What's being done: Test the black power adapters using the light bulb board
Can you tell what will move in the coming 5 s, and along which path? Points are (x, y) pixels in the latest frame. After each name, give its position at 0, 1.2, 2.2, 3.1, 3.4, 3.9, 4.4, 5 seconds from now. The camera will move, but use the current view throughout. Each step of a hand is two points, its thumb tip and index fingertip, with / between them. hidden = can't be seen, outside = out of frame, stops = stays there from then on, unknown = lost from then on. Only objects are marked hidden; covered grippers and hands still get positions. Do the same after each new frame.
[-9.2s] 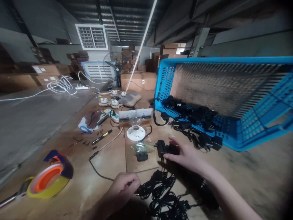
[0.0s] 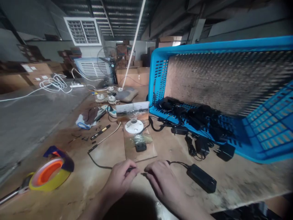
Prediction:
black power adapter: (201, 178) (199, 175) (142, 148) (177, 156) (177, 156) (177, 156) (177, 156) (178, 167)
black power adapter: (202, 147) (202, 147) (202, 147) (200, 144) (199, 143) (164, 137) (164, 144) (164, 144)
left hand: (135, 168)/(135, 172) (141, 179)/(137, 184) (143, 186)/(140, 190) (139, 177)/(137, 182) (140, 180)/(138, 186) (144, 193)/(145, 191) (138, 173)/(135, 179) (164, 197)/(160, 169)
right hand: (149, 173)/(145, 174) (144, 182)/(145, 188) (142, 151)/(145, 145) (184, 141)/(188, 140) (188, 130)/(184, 122) (150, 179)/(148, 176) (139, 177)/(142, 183) (178, 173)/(174, 162)

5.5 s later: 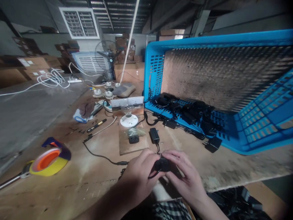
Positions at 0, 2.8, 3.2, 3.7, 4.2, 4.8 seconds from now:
black test lead cable: (98, 155) (89, 150) (90, 152) stops
black power adapter: (162, 165) (162, 142) stops
black power adapter: hidden (151, 124) (149, 126) (149, 127) (142, 129) (129, 135)
left hand: (161, 171)/(162, 162) (128, 156)/(124, 162) (129, 163)/(127, 167) (125, 168)/(126, 173) (127, 167)/(123, 172) (129, 165)/(129, 170)
right hand: (164, 167)/(162, 156) (133, 150)/(133, 152) (129, 167)/(133, 168) (157, 129)/(147, 125) (141, 131)/(144, 126) (131, 139)/(133, 135)

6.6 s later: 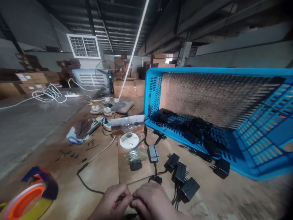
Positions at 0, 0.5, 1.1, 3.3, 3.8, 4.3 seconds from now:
black power adapter: (153, 153) (152, 154) (139, 169) (162, 161) stops
black power adapter: hidden hidden hidden (162, 142) (153, 154) (153, 154)
left hand: (131, 194)/(127, 204) (133, 196)/(132, 206) (133, 198)/(131, 208) unknown
right hand: (130, 204)/(135, 208) (151, 165)/(147, 145) (141, 181)/(135, 156) (167, 128)/(163, 128) (139, 193)/(141, 201) (144, 196)/(146, 201)

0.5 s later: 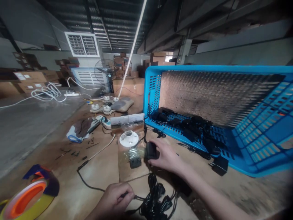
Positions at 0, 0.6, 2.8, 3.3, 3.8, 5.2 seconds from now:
black power adapter: (152, 151) (139, 166) (161, 157) stops
black power adapter: hidden hidden (161, 140) (153, 152) (153, 152) (135, 169)
right hand: (151, 162)/(147, 142) (141, 177)/(135, 153) (167, 126)/(162, 126) (139, 188)/(141, 196) (144, 192)/(145, 196) (139, 181)/(131, 156)

